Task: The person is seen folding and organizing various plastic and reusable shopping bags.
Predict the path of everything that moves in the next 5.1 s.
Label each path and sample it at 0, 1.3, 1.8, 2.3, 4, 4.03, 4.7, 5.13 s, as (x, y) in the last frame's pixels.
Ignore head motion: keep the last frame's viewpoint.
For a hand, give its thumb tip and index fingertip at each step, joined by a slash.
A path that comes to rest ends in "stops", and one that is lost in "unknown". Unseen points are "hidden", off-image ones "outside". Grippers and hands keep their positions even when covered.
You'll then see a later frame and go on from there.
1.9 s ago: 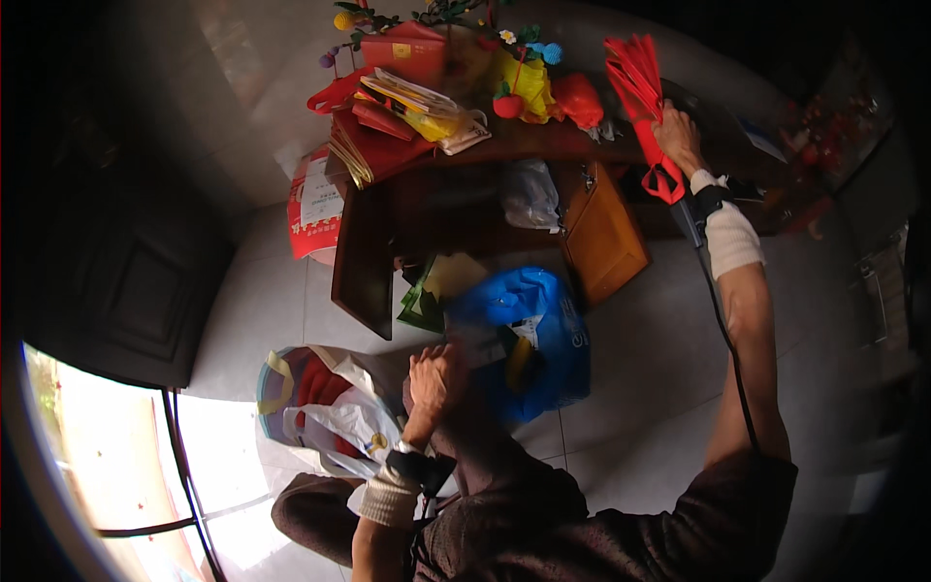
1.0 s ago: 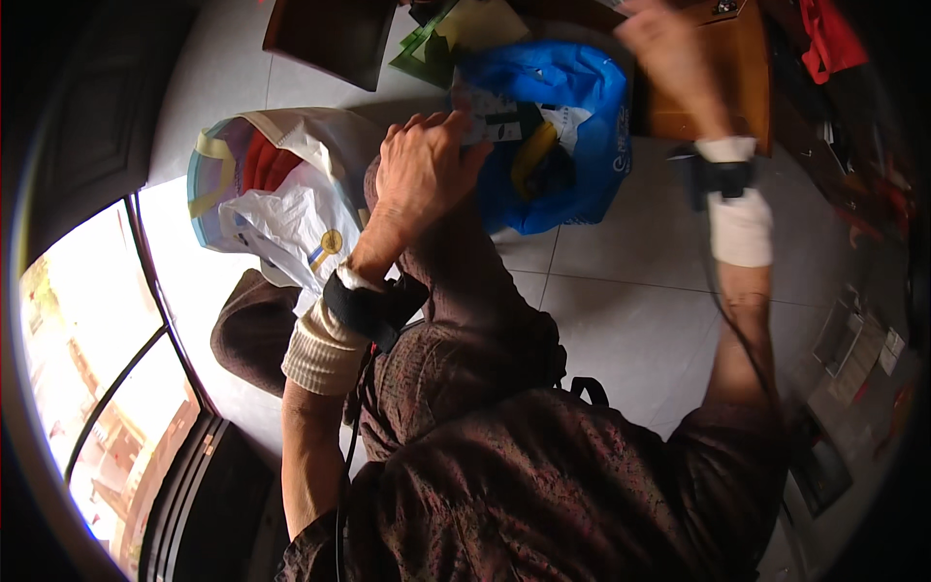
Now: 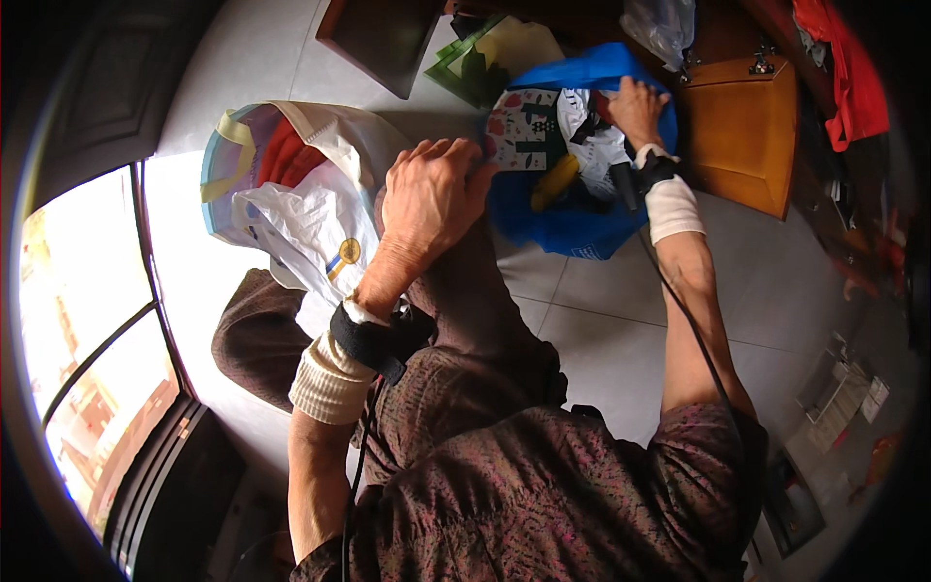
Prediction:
blue plastic bag: (577, 153) (556, 203) stops
green and cream tote bag: (492, 58) (492, 58) (493, 66) (502, 68) (195, 371) (193, 362) (244, 335) (241, 367)
left hand: (489, 170)/(473, 158) (492, 176)/(475, 161) (471, 168)/(458, 156) (469, 171)/(454, 161) (195, 426)/(181, 406) (195, 433)/(183, 413) (255, 417)/(256, 390) (276, 412)/(283, 384)
right hand: (613, 96)/(621, 85) (568, 74)/(568, 60) (473, 124)/(470, 111) (533, 100)/(530, 83) unknown

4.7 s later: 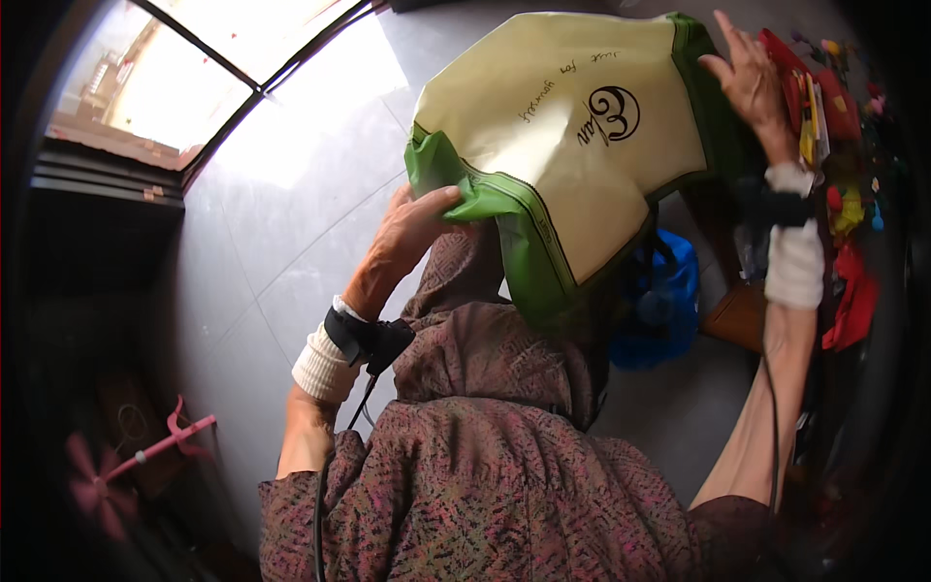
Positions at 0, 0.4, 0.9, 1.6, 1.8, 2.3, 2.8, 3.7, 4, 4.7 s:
green and cream tote bag: (575, 145) (579, 149) (557, 162) (574, 166) (572, 162) (580, 156) (575, 179) (577, 196) (571, 196) (599, 256)
left hand: (451, 186)/(461, 178) (467, 205)/(482, 202) (428, 196)/(444, 188) (459, 222)/(455, 191) (448, 215)/(451, 200) (457, 197)/(466, 191) (442, 226)/(452, 222) (454, 250)/(458, 241) (452, 243)/(457, 237) (445, 173)/(448, 156)
right hand: (717, 59)/(722, 28) (566, 243)/(544, 218) (641, 267)/(636, 265) (680, 248)/(681, 238) (678, 243)/(680, 225) (687, 239)/(689, 226) (691, 277)/(689, 260) (662, 297)/(656, 282) (681, 297)/(676, 282) (778, 376)/(732, 359)

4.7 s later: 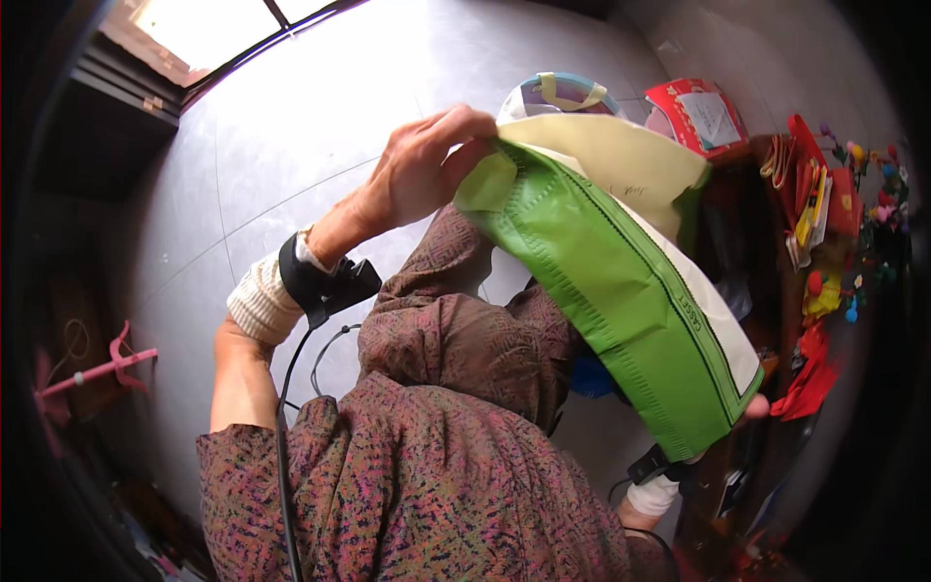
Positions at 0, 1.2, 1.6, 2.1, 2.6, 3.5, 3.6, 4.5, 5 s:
green and cream tote bag: (626, 262) (673, 257) (696, 248) (685, 223) (662, 216) (583, 224) (586, 224) (589, 235) (566, 222)
left hand: (482, 145)/(493, 128) (628, 194)/(637, 183) (642, 168)/(635, 151) (636, 204)/(608, 195) (622, 185)/(603, 182) (462, 170)/(457, 142) (462, 171)/(458, 137) (443, 179)/(445, 171) (457, 231)/(475, 197)
right hand: (749, 413)/(713, 389) (687, 232)/(688, 229) (735, 205)/(734, 209) (727, 185)/(744, 197) (692, 185)/(701, 172) (630, 364)/(623, 345) (639, 363)/(635, 342) (603, 363)/(603, 350) (593, 355)/(590, 341)

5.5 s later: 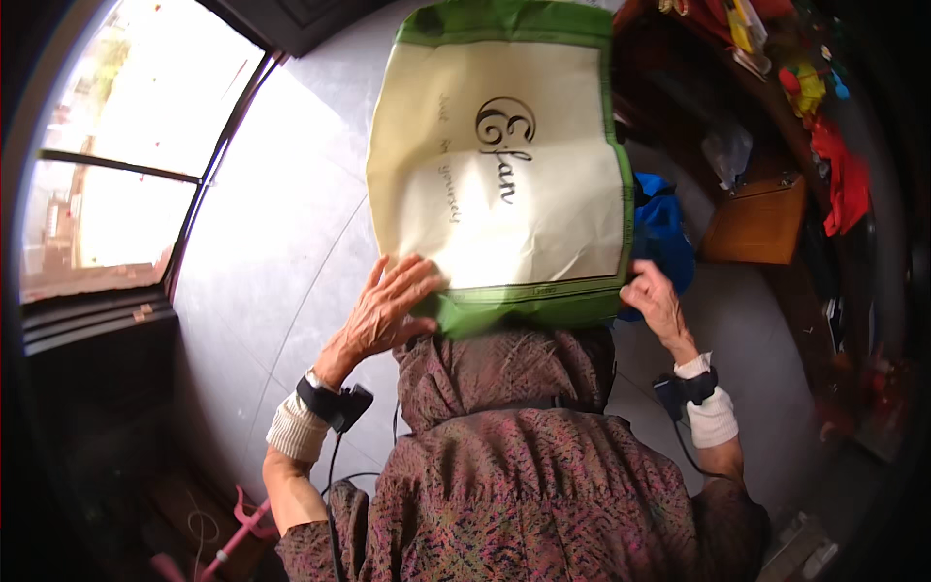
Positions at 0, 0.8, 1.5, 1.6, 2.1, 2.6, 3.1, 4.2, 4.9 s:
green and cream tote bag: (502, 167) (531, 212) (512, 268) (512, 265) (500, 185) (489, 250) (499, 251) (494, 215) (487, 207)
left hand: (434, 330)/(440, 278) (358, 295)/(364, 275) (402, 283)/(402, 272) (403, 268)/(405, 264) (397, 262)/(400, 247) (416, 284)/(415, 220) (435, 228)/(430, 237) (380, 244)/(396, 251) (380, 198)/(375, 188)
right hand: (626, 290)/(631, 259) (664, 249)/(655, 237) (620, 253)/(636, 227) (619, 244)/(620, 229) (639, 159)/(656, 65) (517, 213)/(496, 199) (521, 187)/(512, 175) (440, 137)/(437, 131) (421, 216)/(394, 168)

